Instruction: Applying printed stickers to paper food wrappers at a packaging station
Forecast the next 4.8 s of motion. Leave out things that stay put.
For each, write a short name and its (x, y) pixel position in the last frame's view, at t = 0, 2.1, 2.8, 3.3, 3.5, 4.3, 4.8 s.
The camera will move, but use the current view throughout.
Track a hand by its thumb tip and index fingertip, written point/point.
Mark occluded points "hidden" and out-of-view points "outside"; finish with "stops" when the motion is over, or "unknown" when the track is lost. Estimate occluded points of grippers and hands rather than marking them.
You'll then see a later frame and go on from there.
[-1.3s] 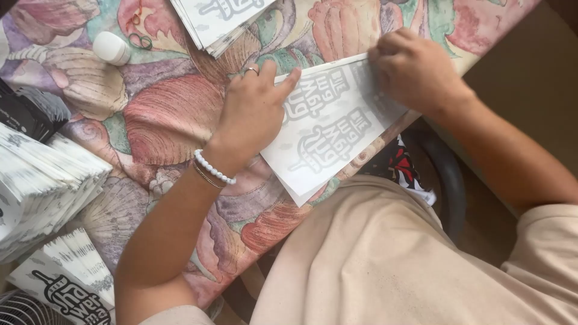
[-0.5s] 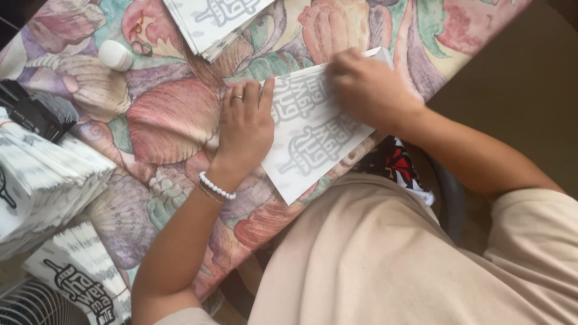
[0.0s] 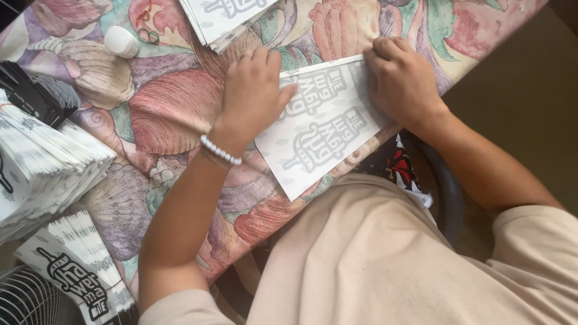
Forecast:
white printed shawarma paper wrapper: (318, 119) (337, 62) (354, 60) (345, 63) (347, 61) (345, 67) (344, 68)
left hand: (300, 88)/(277, 72) (254, 63)/(256, 57) (283, 118)/(285, 114) (282, 120)/(284, 117) stops

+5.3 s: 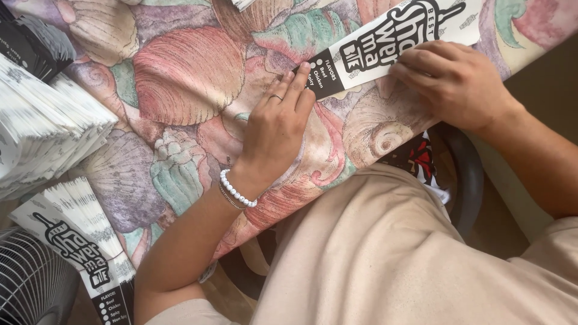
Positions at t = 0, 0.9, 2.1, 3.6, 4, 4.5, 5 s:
white printed shawarma paper wrapper: (387, 47) (389, 46) (380, 36) (388, 40) (387, 42) (392, 44) outside
left hand: (301, 101)/(308, 100) (301, 105)/(313, 94) (296, 104)/(347, 78) (300, 98)/(349, 82) (309, 91)/(339, 81) (336, 49)/(334, 45) (253, 10)/(255, 19)
right hand: (408, 75)/(393, 67) (432, 62)/(417, 59) unknown

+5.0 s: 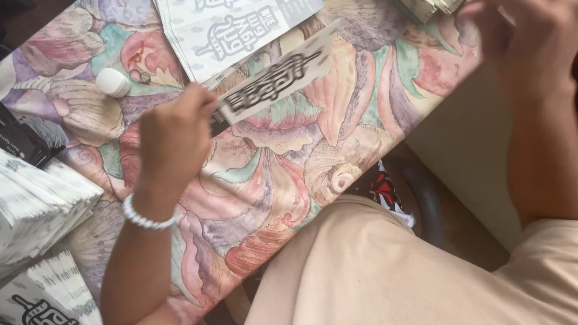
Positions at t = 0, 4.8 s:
white printed shawarma paper wrapper: (239, 27) (211, 60)
left hand: (215, 98)/(217, 104) (186, 67)/(199, 52)

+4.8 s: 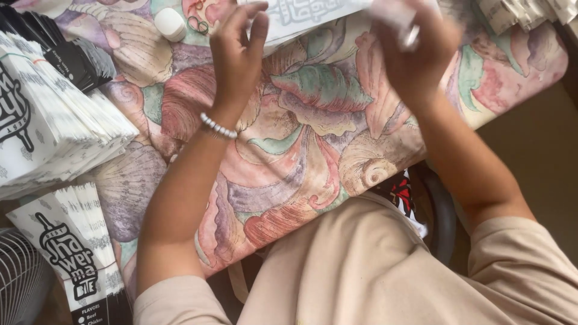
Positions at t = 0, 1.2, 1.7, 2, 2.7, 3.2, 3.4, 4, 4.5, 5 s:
white printed shawarma paper wrapper: (321, 11) (376, 58) (372, 70) (380, 73) (386, 63) (379, 64) (379, 65) (336, 130) (331, 131) (331, 135)
left hand: (263, 22)/(271, 11) (327, 85)/(325, 65) (323, 81)/(323, 71) (328, 83)/(322, 72) (326, 85)/(327, 76) (325, 88)/(328, 82) (325, 89)/(329, 79) (291, 88)/(293, 75) (278, 95)/(282, 79) (261, 91)/(262, 91)
right hand: (375, 33)/(369, 30) (435, 64)/(474, 27) (438, 67)/(475, 32) (449, 71)/(483, 38) (436, 74)/(469, 38) (419, 19)/(427, 27) (426, 19)/(422, 33) (314, 72)/(314, 80) (310, 85)/(308, 85) (317, 86)/(293, 83)

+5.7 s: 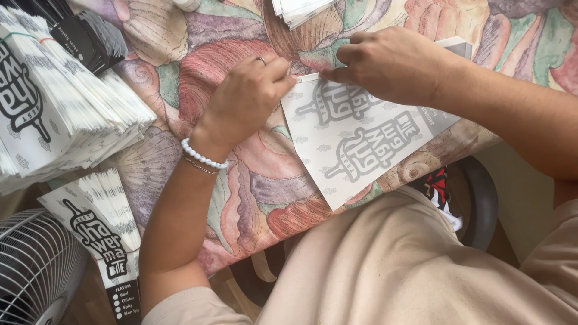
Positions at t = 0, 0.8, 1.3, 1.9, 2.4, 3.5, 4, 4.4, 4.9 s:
left hand: (287, 82)/(283, 85) (298, 103)/(315, 73) (302, 101)/(321, 71) (307, 98)/(346, 69) (316, 103)/(345, 69) (322, 86)/(336, 71) (309, 90)/(338, 70) (310, 89)/(336, 70) (369, 99)/(366, 76)
right hand: (364, 68)/(321, 72) (404, 48)/(378, 57) (442, 49)/(390, 54) (434, 53)/(378, 64) (496, 48)/(477, 54) (366, 86)/(357, 70) (387, 70)/(384, 77) (423, 64)/(418, 61) (446, 61)/(463, 37)

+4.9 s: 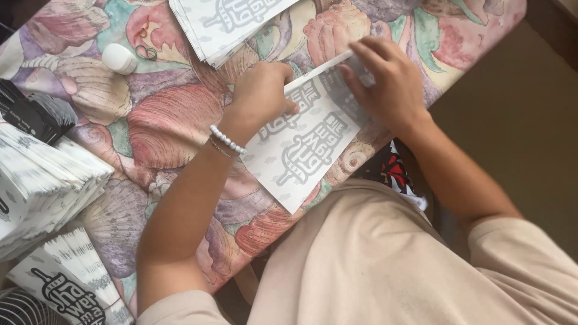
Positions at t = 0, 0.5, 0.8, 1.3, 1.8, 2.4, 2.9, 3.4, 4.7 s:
white printed shawarma paper wrapper: (309, 131) (327, 75) (321, 63) (346, 88) (312, 87) (323, 84) (321, 87) (319, 88) (324, 90)
left hand: (298, 111)/(290, 92) (285, 89)/(281, 86) (278, 92)/(271, 103) (257, 100)/(266, 70) (249, 91)/(244, 78) (269, 133)/(273, 127) (270, 137)/(272, 134) (269, 138)/(271, 134) (261, 142)/(271, 137)
right hand: (344, 65)/(350, 44) (387, 77)/(427, 15) (363, 69)/(365, 65) unknown

